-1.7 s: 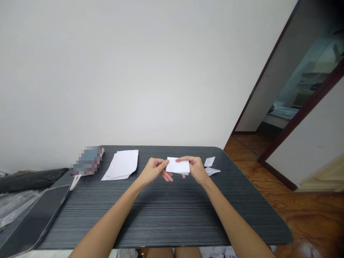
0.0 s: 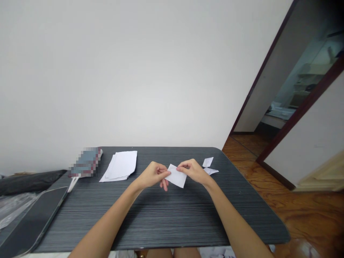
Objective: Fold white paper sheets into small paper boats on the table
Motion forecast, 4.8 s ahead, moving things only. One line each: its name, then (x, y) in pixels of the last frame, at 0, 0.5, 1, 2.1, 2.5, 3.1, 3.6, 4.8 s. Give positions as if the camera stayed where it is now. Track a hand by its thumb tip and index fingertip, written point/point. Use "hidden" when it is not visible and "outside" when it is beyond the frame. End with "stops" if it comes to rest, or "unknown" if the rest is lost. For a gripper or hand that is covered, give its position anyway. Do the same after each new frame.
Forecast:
white paper sheet for origami: (176, 176) (167, 173) (172, 164) (175, 165) (176, 166) (174, 167) (173, 165) (177, 175)
left hand: (173, 173)/(169, 182) (166, 162)/(164, 172) (163, 157)/(167, 152) (168, 165)/(169, 163) (169, 166)/(171, 162) (169, 166)/(169, 155) (166, 169)/(171, 170) (170, 169)/(171, 175)
right hand: (176, 169)/(175, 173) (175, 166)/(176, 173) (175, 160)/(172, 168) (175, 163)/(175, 165) (176, 163)/(182, 164) (175, 167)/(180, 150) (177, 163)/(174, 166) (178, 171)/(172, 173)

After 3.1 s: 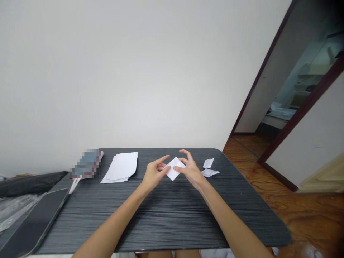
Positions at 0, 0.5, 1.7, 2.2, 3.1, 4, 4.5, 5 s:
white paper sheet for origami: (175, 168) (173, 166) (177, 176) (178, 171) (173, 174) (171, 171) (172, 172) (170, 181)
left hand: (170, 167)/(170, 156) (167, 170)/(171, 171) (170, 170)/(171, 176) (171, 171)/(173, 176) (167, 163)/(170, 169) (168, 167)/(168, 165) (169, 167)/(167, 165) (170, 170)/(168, 168)
right hand: (175, 168)/(180, 151) (178, 164)/(174, 167) (179, 172)/(172, 174) (180, 170)/(172, 165) (175, 164)/(173, 172) (172, 168)/(171, 165) (171, 168)/(170, 166) (172, 172)/(172, 170)

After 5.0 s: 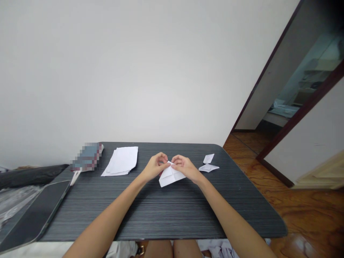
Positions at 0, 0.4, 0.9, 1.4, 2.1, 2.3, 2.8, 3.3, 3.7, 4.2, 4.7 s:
white paper sheet for origami: (170, 175) (172, 173) (174, 174) (170, 171) (169, 170) stops
left hand: (170, 164)/(169, 162) (174, 181)/(174, 173) (173, 178)/(173, 174) unknown
right hand: (172, 166)/(172, 164) (174, 168)/(171, 169) (174, 172)/(171, 172) (173, 171)/(171, 174) (176, 171)/(169, 172) (178, 177)/(172, 175) (173, 169)/(175, 165) (176, 167)/(175, 168) (176, 168)/(175, 172) (178, 168)/(176, 167) (178, 178)/(171, 172)

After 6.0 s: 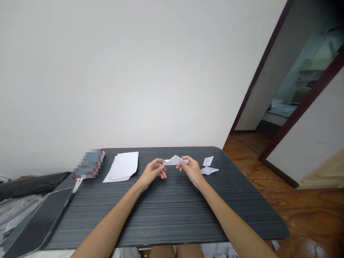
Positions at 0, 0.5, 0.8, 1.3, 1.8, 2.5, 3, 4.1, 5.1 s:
white paper sheet for origami: (174, 161) (171, 162) (170, 168) (172, 172) (171, 161) (171, 165) (171, 171) stops
left hand: (165, 166)/(165, 163) (161, 163)/(163, 163) (161, 164)/(159, 158) (163, 167)/(165, 167) (163, 163)/(164, 163) (164, 167)/(166, 167) (163, 168)/(162, 174) (169, 169)/(170, 163) (169, 169)/(174, 164)
right hand: (180, 161)/(181, 160) (181, 163)/(180, 154) (180, 165)/(178, 163) (180, 167)/(178, 167) (178, 163)/(179, 165) (179, 164)/(179, 165) (180, 166)/(181, 172) (172, 169)/(168, 162) (178, 169)/(171, 160)

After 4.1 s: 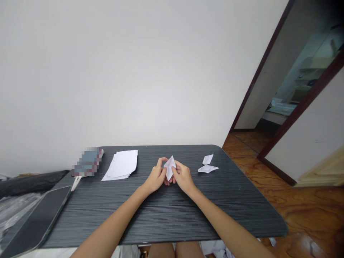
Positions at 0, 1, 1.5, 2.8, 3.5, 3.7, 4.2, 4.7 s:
left hand: (168, 167)/(170, 161) (168, 167)/(174, 162) (174, 171)/(175, 166) (172, 170)/(172, 159) (170, 175)/(174, 168) (172, 175)/(176, 169) (170, 172)/(172, 165) (169, 168)/(172, 166)
right hand: (171, 167)/(168, 161) (178, 167)/(170, 158) (175, 168)/(169, 161) (175, 168)/(176, 172) (177, 166)/(175, 160) (176, 165)/(175, 167) (179, 165)/(174, 160) (175, 169)/(172, 165)

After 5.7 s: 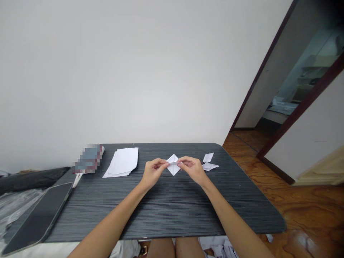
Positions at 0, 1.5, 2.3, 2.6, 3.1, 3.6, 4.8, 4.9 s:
white paper sheet for origami: (173, 165) (174, 166) (173, 166) (173, 165) (174, 165) (175, 170) stops
left hand: (169, 165)/(169, 165) (168, 168)/(173, 163) (170, 166)/(171, 172) (169, 164)/(171, 171) (171, 166)/(173, 175) (171, 169)/(176, 165) (171, 169)/(174, 172) (172, 169)/(175, 172)
right hand: (178, 165)/(178, 164) (180, 165)/(175, 162) (179, 164)/(175, 167) (179, 165)/(178, 167) (177, 167)/(173, 164) (179, 167)/(174, 166) stops

